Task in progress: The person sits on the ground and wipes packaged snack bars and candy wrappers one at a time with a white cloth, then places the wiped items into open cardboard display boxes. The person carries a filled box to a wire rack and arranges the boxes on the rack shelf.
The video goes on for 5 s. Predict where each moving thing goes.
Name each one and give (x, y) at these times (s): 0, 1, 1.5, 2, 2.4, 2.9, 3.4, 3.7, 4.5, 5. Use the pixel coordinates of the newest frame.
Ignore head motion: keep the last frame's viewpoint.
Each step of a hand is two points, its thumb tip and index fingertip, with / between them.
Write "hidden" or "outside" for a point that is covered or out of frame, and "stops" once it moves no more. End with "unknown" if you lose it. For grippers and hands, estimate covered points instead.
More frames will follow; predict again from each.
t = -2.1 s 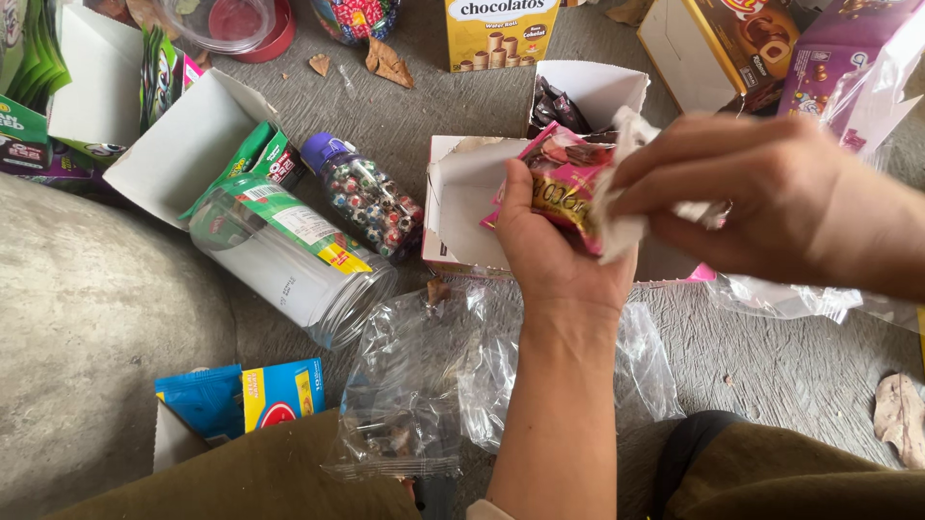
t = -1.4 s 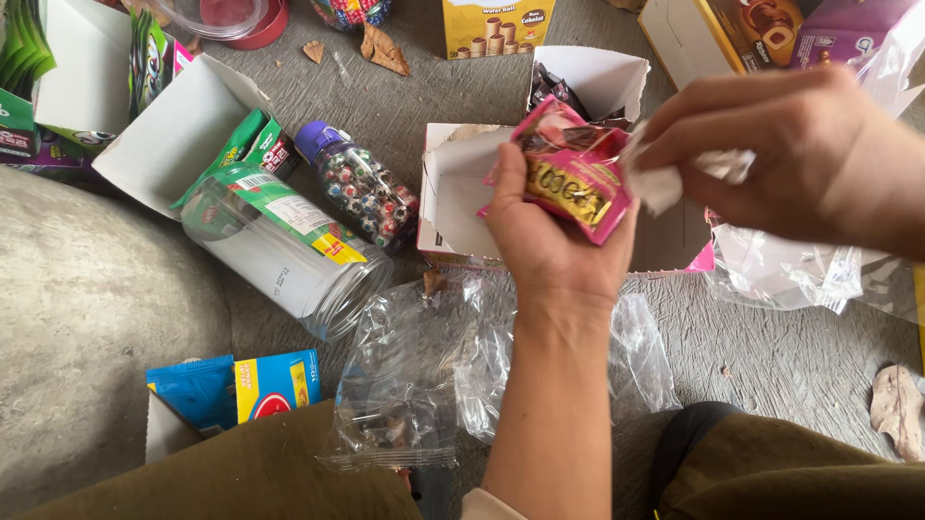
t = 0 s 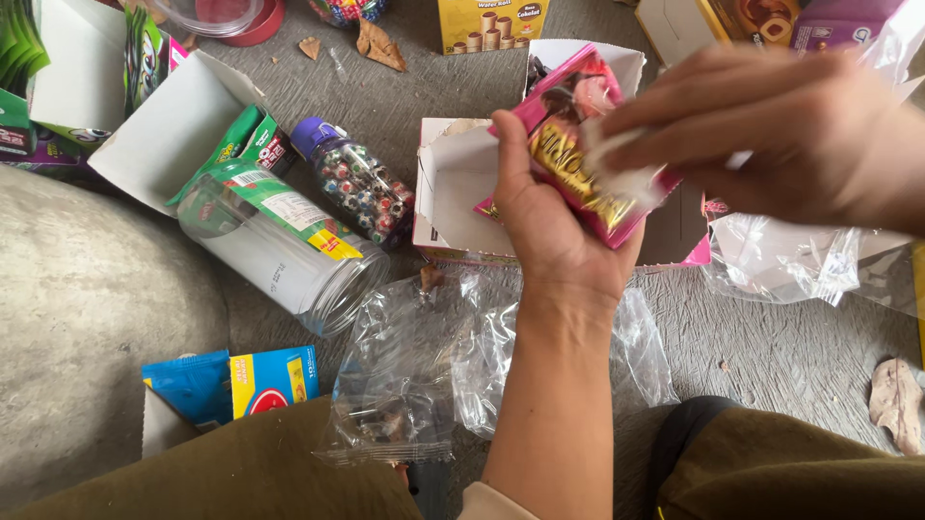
white cloth: (619, 166) (703, 114) (635, 219) (672, 224) (653, 218) (631, 219) (756, 138) (773, 106) (640, 95) (624, 104)
pink Choco Pie packet: (590, 147) (603, 172) (566, 188) (492, 172) (497, 193) (492, 198) (506, 246) (549, 224) (584, 220) (604, 227)
pink Choco Pie packet: (488, 207) (488, 207) (488, 207) (488, 207) (488, 207) (540, 184) (619, 164) (652, 138) (661, 175) (676, 185)
left hand: (492, 114)/(578, 67) (484, 118)/(574, 60) (461, 111)/(545, 70) (402, 60)/(462, 60) (463, 78)/(476, 101) (457, 94)/(467, 121) (557, 133)/(539, 100) (568, 79)/(588, 99) (562, 77)/(585, 74) (577, 85)/(604, 79)
right hand: (649, 154)/(625, 156) (672, 128)/(648, 95) (674, 217)/(600, 206) (582, 203)/(603, 166) (602, 177)/(601, 184) (554, 199)/(563, 172) (668, 124)/(661, 122) (692, 70)/(679, 77) (640, 95)/(626, 85) (628, 113)/(602, 85)

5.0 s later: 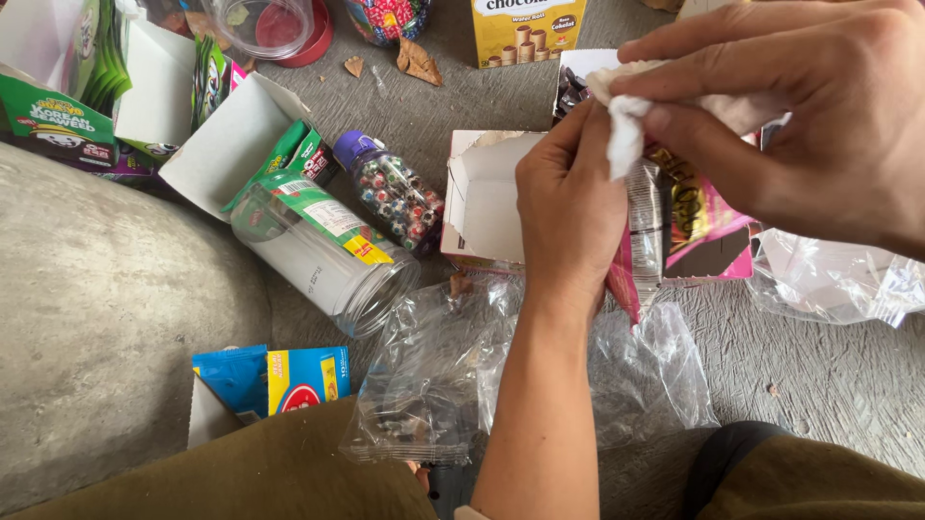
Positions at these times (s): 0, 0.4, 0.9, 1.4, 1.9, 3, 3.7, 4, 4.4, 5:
white cloth: (658, 113) (754, 36) (709, 88) (717, 80) (725, 66) (706, 102) (693, 85) (675, 118) (696, 103) (672, 116)
pink Choco Pie packet: (697, 195) (695, 158) (695, 175) (689, 162) (685, 157) (695, 180) (695, 173) (697, 198) (700, 185) (692, 178)
right hand: (662, 122)/(634, 95) (708, 79)/(707, 55) (690, 88)/(671, 70) (683, 80)/(673, 68) (673, 65)/(669, 56) (672, 106)/(664, 86) (670, 81)/(657, 67) (674, 117)/(660, 99) (686, 106)/(672, 95) (670, 106)/(656, 93)

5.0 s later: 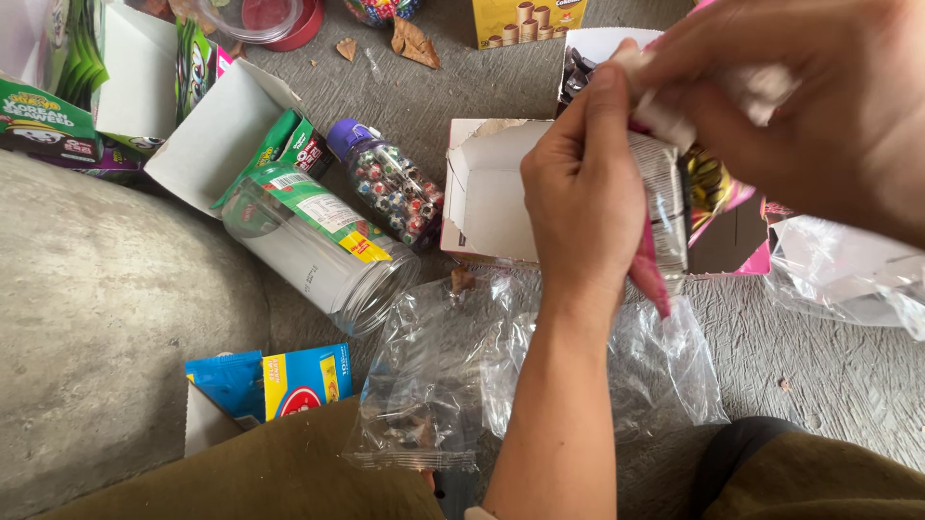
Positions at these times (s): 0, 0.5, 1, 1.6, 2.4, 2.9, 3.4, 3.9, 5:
white cloth: (687, 98) (692, 107) (746, 142) (846, 76) (871, 34) (729, 70) (726, 75) (804, 18) (661, 131)
pink Choco Pie packet: (659, 217) (654, 218) (622, 189) (573, 219) (603, 268) (628, 274) (628, 274) (637, 272) (639, 276)
pink Choco Pie packet: (708, 166) (690, 137) (629, 58) (704, 81) (692, 146) (703, 158) (703, 156) (715, 122) (715, 197)
left hand: (607, 76)/(636, 56) (599, 84)/(629, 62) (523, 64)/(558, 40) (526, 76)/(537, 69) (678, 141)/(674, 131) (694, 133)/(682, 92) (690, 132)/(680, 95) (702, 123)/(696, 85) (707, 150)/(704, 119)
right hand: (684, 88)/(670, 73) (666, 106)/(657, 91) (762, 77)/(708, 100) (786, 20)/(753, 20) (731, 61)/(719, 29) (722, 58)/(689, 67) (709, 69)/(688, 66) (738, 69)/(713, 57) (706, 129)/(667, 122)

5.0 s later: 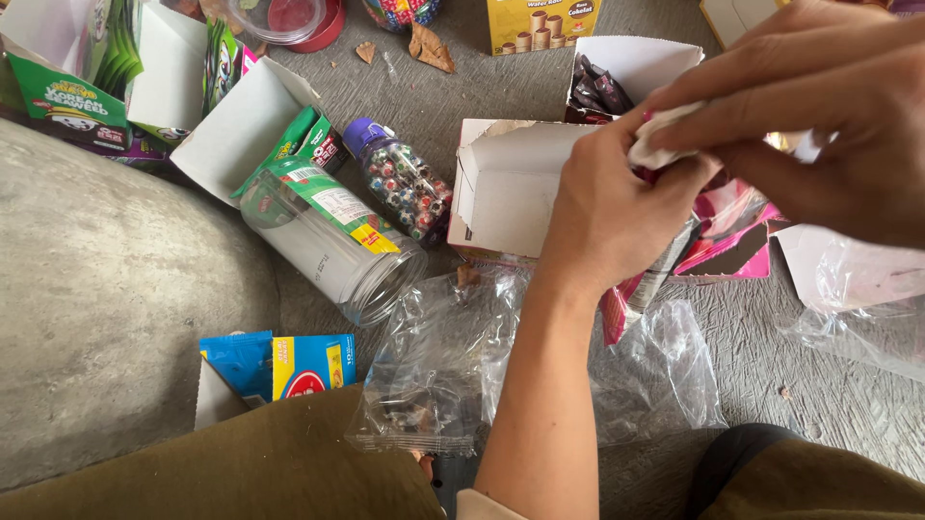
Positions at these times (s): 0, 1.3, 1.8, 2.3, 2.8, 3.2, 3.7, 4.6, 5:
white cloth: (668, 136) (707, 93) (754, 41) (810, 61) (733, 126) (805, 130) (795, 96) (688, 147) (636, 230)
pink Choco Pie packet: (643, 277) (626, 246) (622, 243) (624, 239) (601, 239) (608, 233) (620, 253) (605, 288) (584, 282)
pink Choco Pie packet: (720, 202) (682, 146) (690, 134) (689, 124) (654, 126) (656, 113) (681, 119) (670, 214) (604, 182)
left hand: (712, 156)/(711, 127) (616, 92)/(648, 99) (605, 85)/(646, 94) (596, 86)/(635, 89) (568, 87)/(604, 88) (546, 91)/(585, 78) (604, 111)/(592, 127) (597, 124)/(643, 100) (520, 120)/(578, 87)
right hand: (712, 135)/(673, 127) (723, 119)/(700, 103) (755, 51)/(722, 52) (774, 62)/(751, 61) (790, 116)/(747, 140) (745, 97)/(709, 104) (719, 136)/(736, 84) (689, 163)/(654, 142) (686, 260)/(636, 244)

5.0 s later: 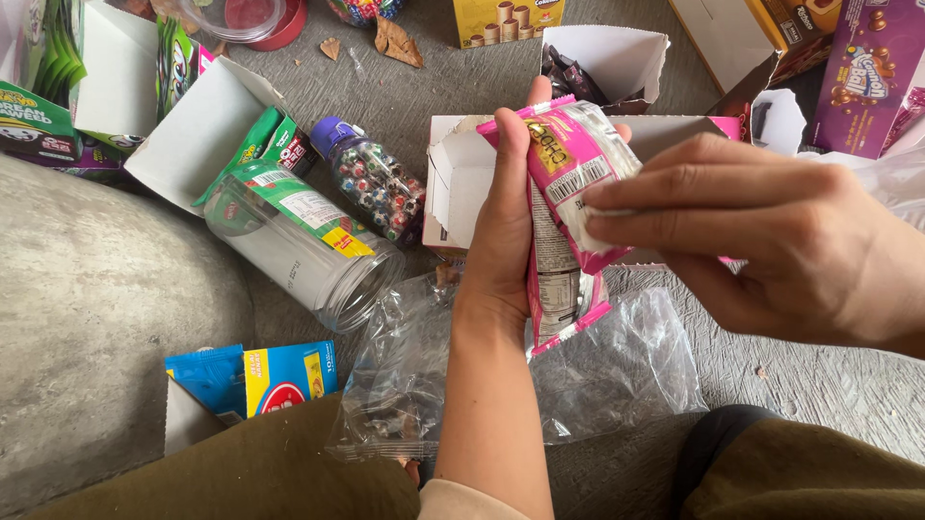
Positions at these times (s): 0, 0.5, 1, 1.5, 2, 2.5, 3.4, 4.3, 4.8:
white cloth: (607, 220) (633, 109) (584, 215) (778, 123) (825, 89) (796, 90) (767, 115) (740, 98) (792, 110)
pink Choco Pie packet: (561, 274) (572, 280) (566, 273) (568, 255) (557, 270) (559, 260) (517, 238) (446, 207) (417, 211)
pink Choco Pie packet: (575, 173) (630, 197) (584, 162) (638, 148) (696, 123) (669, 132) (550, 91) (419, 31) (363, 27)
pink Choco Pie display box: (582, 188) (582, 188) (582, 188) (582, 188) (582, 188) (582, 188) (582, 188) (609, 87) (605, 92)
left hand: (486, 113)/(546, 78) (537, 104)/(635, 117) (493, 101)/(563, 81) (520, 102)/(600, 157) (587, 135)/(613, 154) (584, 122)/(624, 126) (482, 91)/(527, 80) (325, 66)/(378, 34) (262, 88)/(337, 55)
right hand: (658, 248)/(608, 234) (637, 123)/(601, 96) (631, 241)/(589, 220) (686, 150)/(668, 116) (776, 67)/(749, 53) (751, 70)/(724, 74) (721, 156)/(699, 143) (703, 185)/(730, 146) (734, 85)/(721, 118)

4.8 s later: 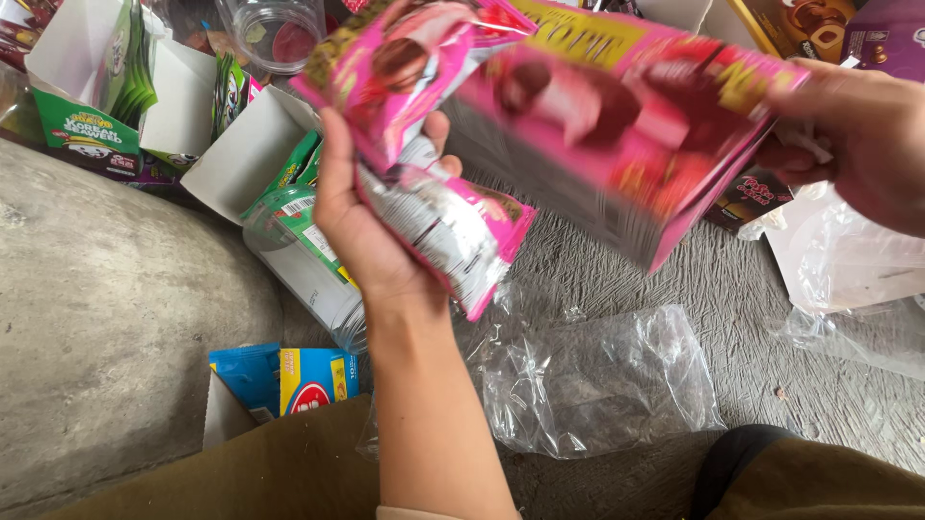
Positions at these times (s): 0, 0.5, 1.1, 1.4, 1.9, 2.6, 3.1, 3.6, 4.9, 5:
white cloth: (802, 142) hidden hidden hidden hidden hidden hidden (723, 106) (751, 111) (781, 84)
pink Choco Pie packet: (445, 228) (446, 232) (400, 197) (381, 197) (378, 195) (375, 193) (378, 193) (374, 192) (523, 234) (524, 223)
pink Choco Pie packet: (405, 65) (402, 54) (331, 33) (292, 42) (287, 40) (279, 43) (279, 45) (278, 39) (614, 74) (639, 65)
pink Choco Pie display box: (622, 123) (613, 159) (667, 84) (604, 168) (627, 115) (604, 146) (597, 165) (582, 103) (599, 192) (599, 192)
left hand: (315, 116)/(380, 89) (312, 116)/(374, 85) (262, 101)/(321, 69) (239, 123)/(296, 85) (237, 121)/(294, 83) (226, 126)/(289, 89) (232, 124)/(288, 90) (224, 121)/(284, 85) (493, 90)/(535, 112) (449, 83)/(505, 116)
right hand: (745, 118)/(734, 148) (727, 176)/(720, 211) (756, 148)/(775, 174) (728, 178)/(740, 193) (724, 166)/(746, 180) (713, 187)/(720, 192) (709, 197)/(699, 206) (686, 158)/(688, 152) (703, 58)/(680, 79) (722, 34)/(708, 59)

